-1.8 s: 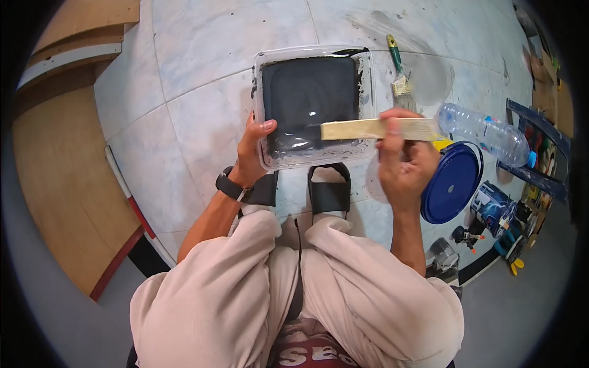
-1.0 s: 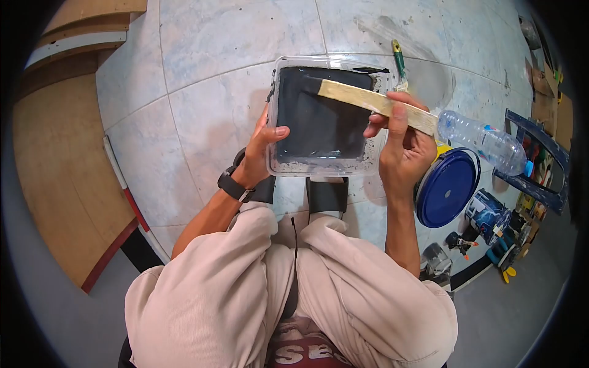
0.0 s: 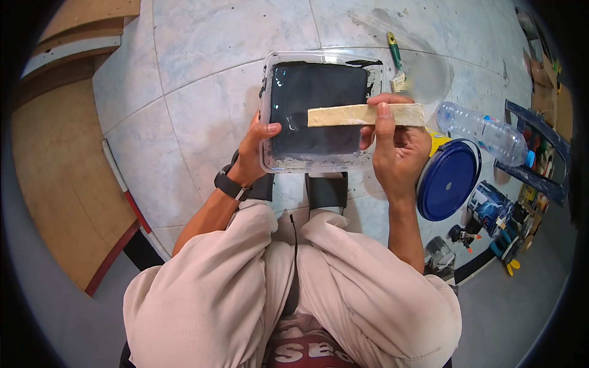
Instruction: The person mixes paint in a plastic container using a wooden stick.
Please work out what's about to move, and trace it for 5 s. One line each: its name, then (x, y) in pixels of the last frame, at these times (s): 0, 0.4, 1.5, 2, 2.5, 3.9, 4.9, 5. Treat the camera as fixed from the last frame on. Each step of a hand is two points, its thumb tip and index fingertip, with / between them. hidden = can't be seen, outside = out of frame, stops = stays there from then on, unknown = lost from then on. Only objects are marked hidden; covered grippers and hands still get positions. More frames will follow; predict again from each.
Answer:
clear square plastic container of dark paint: (319, 111) (319, 111) (316, 110) (317, 110) (317, 108) (304, 94) (310, 95) (311, 96)
flat wooden stirring stick: (358, 115) (367, 90) (353, 114) (353, 109) (352, 107) (401, 124) (359, 135) (363, 129)
left hand: (272, 124)/(288, 93) (270, 122)/(287, 98) (265, 121)/(283, 96) (265, 121)/(282, 98) (266, 121)/(283, 98) (249, 113)/(266, 85) (257, 114)/(277, 85) (255, 115)/(275, 85)
right hand: (378, 107)/(368, 105) (395, 98)/(385, 89) (365, 109)/(361, 105) (369, 108)/(362, 103) (379, 104)/(367, 98) (425, 129)/(424, 125) (393, 132)/(387, 122) (392, 128)/(387, 120)

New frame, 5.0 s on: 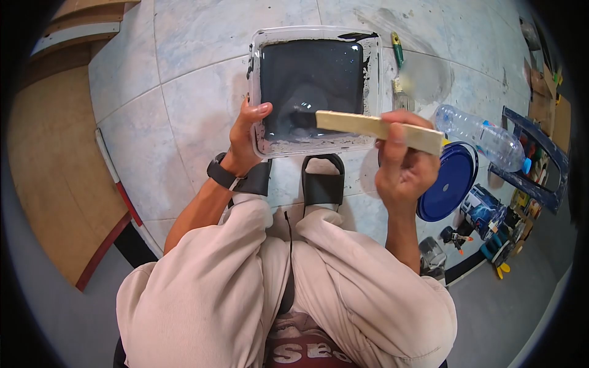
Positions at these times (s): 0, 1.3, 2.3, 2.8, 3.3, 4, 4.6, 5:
clear square plastic container of dark paint: (315, 90) (313, 98) (317, 99) (318, 97) (313, 94) (313, 95) (315, 98) (316, 103)
flat wooden stirring stick: (370, 126) (365, 128) (359, 127) (355, 127) (380, 135) (395, 88) (365, 129) (356, 116)
left hand: (257, 106)/(277, 77) (250, 109)/(276, 89) (261, 112)/(283, 85) (257, 109)/(279, 84) (257, 107)/(273, 80) (256, 109)/(275, 82) (259, 112)/(278, 83) (264, 116)/(283, 88)
right hand: (400, 127)/(394, 119) (371, 123)/(370, 121) (368, 121)/(368, 117) (361, 127)/(361, 124) (393, 131)/(391, 130) (414, 92)/(407, 90) (377, 120)/(373, 117) (368, 111)/(367, 108)

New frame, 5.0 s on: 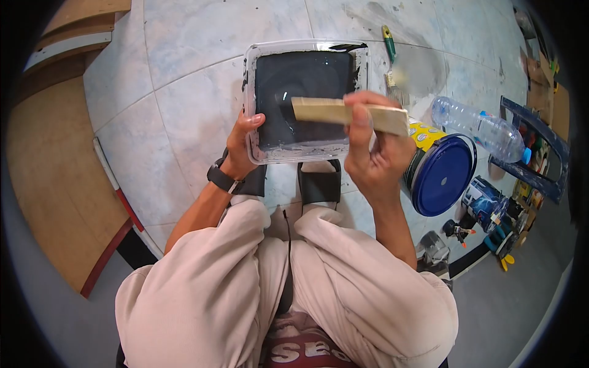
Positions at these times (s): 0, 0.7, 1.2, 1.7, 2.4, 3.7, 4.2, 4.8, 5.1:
clear square plastic container of dark paint: (306, 101) (316, 101) (318, 101) stops
flat wooden stirring stick: (343, 112) (356, 105) (361, 102) (367, 107) (365, 119) (361, 125) (329, 118) (328, 96) (340, 125)
left hand: (254, 118)/(273, 88) (283, 108)/(287, 83) (286, 101)/(284, 92) (293, 104)/(293, 95) (287, 121)/(281, 96) stops
right hand: (355, 106)/(354, 103) (385, 101)/(372, 99) (388, 100)/(375, 97) (383, 103)/(376, 102) (368, 124)/(371, 117) (367, 125)/(370, 119) (333, 123)/(335, 114) (329, 105)/(334, 92) (341, 127)/(346, 117)

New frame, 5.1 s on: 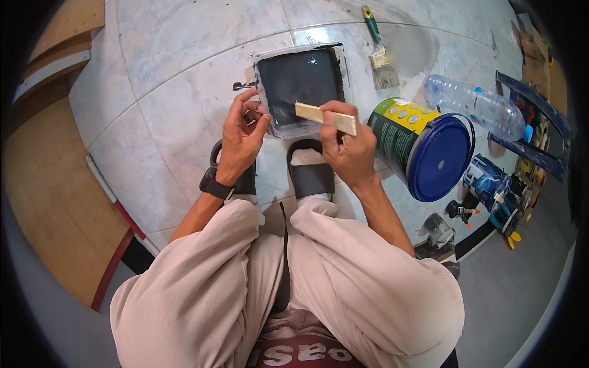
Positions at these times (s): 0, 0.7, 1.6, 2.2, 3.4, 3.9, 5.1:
flat wooden stirring stick: (320, 116) (300, 82) (289, 86) (304, 110) (350, 117) (343, 106) (307, 89)
right hand: (322, 117)/(326, 107) (298, 91)/(305, 79) (289, 96)/(293, 84) (308, 112)/(309, 106) (350, 118)/(353, 113) (345, 104)/(348, 101) (314, 90)/(315, 86)

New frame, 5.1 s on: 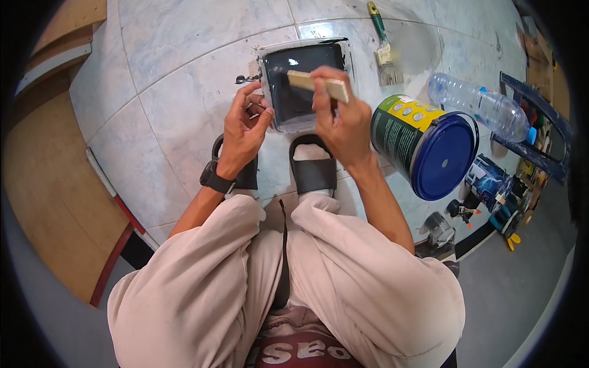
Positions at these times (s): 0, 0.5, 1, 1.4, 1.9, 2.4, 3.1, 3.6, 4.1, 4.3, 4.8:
flat wooden stirring stick: (312, 83) (318, 73) (318, 65) (303, 95) (306, 97) (305, 104) (349, 69) (353, 74) (355, 78) (311, 107) (310, 106)
right hand: (319, 84)/(320, 80) (321, 76)/(321, 72) (321, 66)/(323, 61) (301, 94)/(303, 89) (306, 95)/(306, 89) (302, 106)/(303, 96) (348, 67)/(349, 64) (357, 69)/(357, 68) (355, 72)/(356, 71) (311, 104)/(313, 102) (308, 102)/(311, 99)

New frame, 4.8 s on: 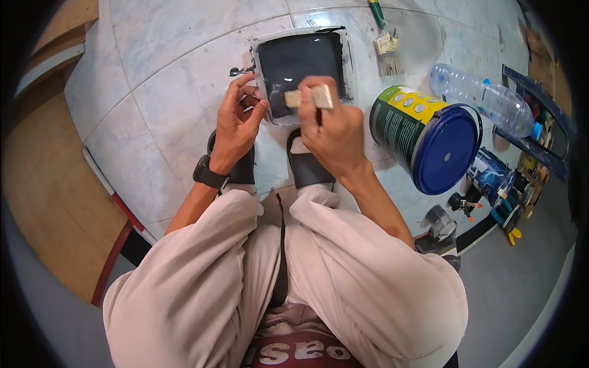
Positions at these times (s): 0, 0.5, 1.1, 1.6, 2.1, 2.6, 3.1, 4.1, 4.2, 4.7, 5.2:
flat wooden stirring stick: (305, 98) (308, 91) (352, 80) (389, 78) (435, 138) (364, 73) (353, 73) (337, 67) (320, 85) (323, 70) (342, 60)
right hand: (303, 94)/(306, 90) (311, 89)/(313, 83) (384, 80)/(370, 77) (452, 95)/(430, 81) (507, 227)/(499, 181) (373, 76)/(378, 68) (359, 72)/(361, 70) (344, 66)/(348, 64) (324, 79)/(324, 79) (324, 72)/(327, 69) (339, 59)/(339, 64)

